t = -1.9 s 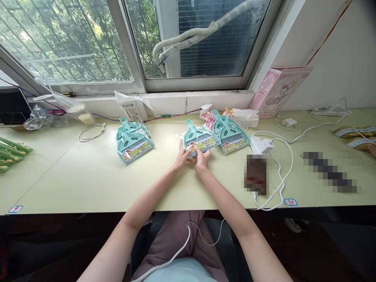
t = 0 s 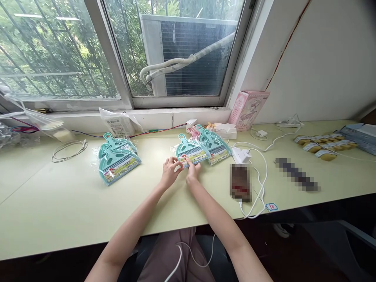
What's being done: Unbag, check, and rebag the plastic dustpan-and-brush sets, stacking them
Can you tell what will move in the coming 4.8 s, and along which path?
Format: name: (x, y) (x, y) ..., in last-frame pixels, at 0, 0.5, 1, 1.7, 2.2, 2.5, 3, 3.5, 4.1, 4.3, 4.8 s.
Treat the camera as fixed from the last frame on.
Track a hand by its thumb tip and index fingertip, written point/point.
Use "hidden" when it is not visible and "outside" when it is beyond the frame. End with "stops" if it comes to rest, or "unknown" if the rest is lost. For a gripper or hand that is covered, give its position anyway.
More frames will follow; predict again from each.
bagged teal dustpan-and-brush set: (192, 151) (190, 151) (189, 152) (180, 149) (180, 149) (181, 149) (180, 149) (180, 150) (177, 150) stops
left hand: (183, 167)/(182, 168) (181, 164)/(179, 166) (171, 157)/(165, 155) (172, 159)/(171, 159) (173, 158)/(171, 160) (174, 159)/(171, 159) (174, 157)/(171, 158) (173, 157)/(170, 157) (165, 154)/(166, 158) (163, 154)/(165, 159) (161, 154)/(164, 158)
right hand: (188, 158)/(192, 158) (186, 158)/(192, 157) (185, 158)/(191, 157) (176, 160)/(180, 158) (176, 159)/(179, 157) (180, 157)/(180, 158) (184, 154)/(186, 153) (192, 151)/(191, 154) (191, 151)/(189, 156) (189, 151)/(188, 158) (188, 151)/(188, 159)

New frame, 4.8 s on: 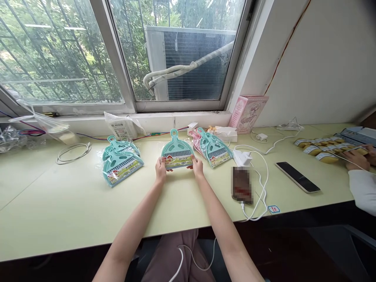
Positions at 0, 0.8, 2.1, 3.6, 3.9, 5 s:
bagged teal dustpan-and-brush set: (177, 153) (121, 163) (124, 159) (120, 167) stops
teal plastic dustpan: (216, 150) (216, 150) (216, 148) (169, 157) (170, 158) (164, 158)
teal hand brush with blue bristles: (215, 149) (215, 149) (215, 147) (168, 156) (169, 157) (163, 157)
clear plastic bag: (216, 151) (216, 151) (216, 148) (169, 158) (170, 159) (164, 159)
colorful paper label card: (220, 159) (220, 159) (224, 157) (175, 161) (175, 164) (168, 164)
left hand: (164, 156)/(166, 161) (107, 169)/(111, 173) (131, 156)/(125, 148) (164, 157)/(167, 157) (163, 158)/(165, 158) (156, 159)/(153, 156)
right hand: (190, 153)/(190, 162) (194, 153)/(184, 157) (212, 162)/(212, 150) (169, 174)/(167, 167) (177, 169)/(173, 168) (178, 171)/(172, 169)

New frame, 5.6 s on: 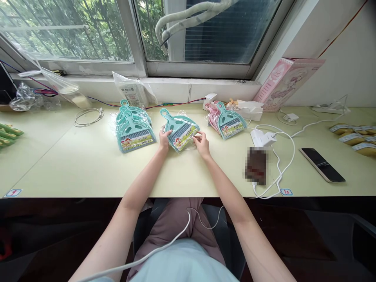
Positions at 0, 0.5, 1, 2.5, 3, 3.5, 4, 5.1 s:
teal plastic dustpan: (181, 130) (187, 131) (189, 131) (199, 134) (209, 129) (199, 132) (180, 136) (187, 153)
teal hand brush with blue bristles: (180, 128) (186, 129) (188, 129) (197, 133) (207, 127) (198, 130) (178, 135) (187, 150)
clear plastic bag: (182, 132) (188, 132) (190, 133) (191, 134) (164, 113) (159, 118) stops
colorful paper label card: (186, 138) (190, 138) (193, 139) (204, 137) (214, 133) (204, 135) (211, 142) (212, 144)
left hand: (172, 131)/(167, 124) (176, 129)/(175, 126) (169, 126)/(173, 125) (181, 138)/(180, 138) (153, 124)/(149, 121) (181, 131)/(178, 125) (169, 126)/(170, 128) (184, 134)/(186, 137)
right hand: (193, 137)/(196, 132) (194, 135)/(195, 135) (199, 135)/(201, 132) (207, 132)/(212, 126) (216, 131)/(218, 129) (207, 132)/(210, 130) (211, 135)/(214, 130) (193, 135)/(194, 144)

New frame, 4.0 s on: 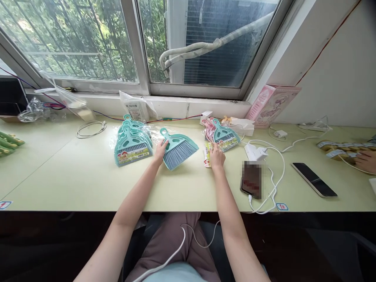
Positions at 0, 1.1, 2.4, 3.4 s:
teal plastic dustpan: (179, 149) (185, 165) (180, 164) (172, 164)
teal hand brush with blue bristles: (177, 148) (185, 162) hidden (195, 160)
left hand: (169, 140)/(169, 141) (182, 148)/(184, 150) unknown
right hand: (208, 149)/(211, 144) (191, 148)/(192, 157) (193, 151)/(187, 148) (202, 151)/(199, 152)

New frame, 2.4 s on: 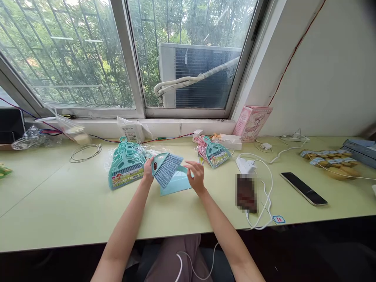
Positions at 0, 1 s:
right hand: (188, 169)/(182, 167) (196, 169)/(194, 169)

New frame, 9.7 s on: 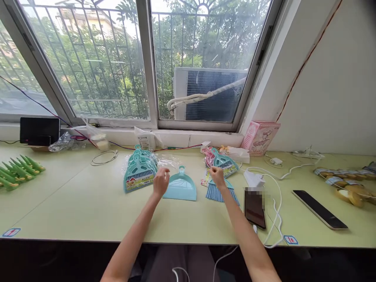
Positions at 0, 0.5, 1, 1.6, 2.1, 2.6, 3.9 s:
teal plastic dustpan: (180, 187) (180, 187) (178, 186) (178, 183) (177, 183) (186, 189) (192, 187)
teal hand brush with blue bristles: (221, 189) (221, 189) (222, 188) (218, 185) (213, 178) (190, 186) (192, 185)
left hand: (172, 174)/(171, 171) (171, 180)/(174, 177) (174, 178)/(172, 177) (175, 177)/(174, 176) (172, 177)/(172, 175) (185, 182)/(185, 179) (189, 182)/(189, 180)
right hand: (210, 166)/(209, 173) (189, 180)/(190, 183) (226, 181)/(225, 174) (230, 184)/(228, 181) (215, 174)/(214, 167) (193, 179)/(191, 175) (192, 177)/(195, 176)

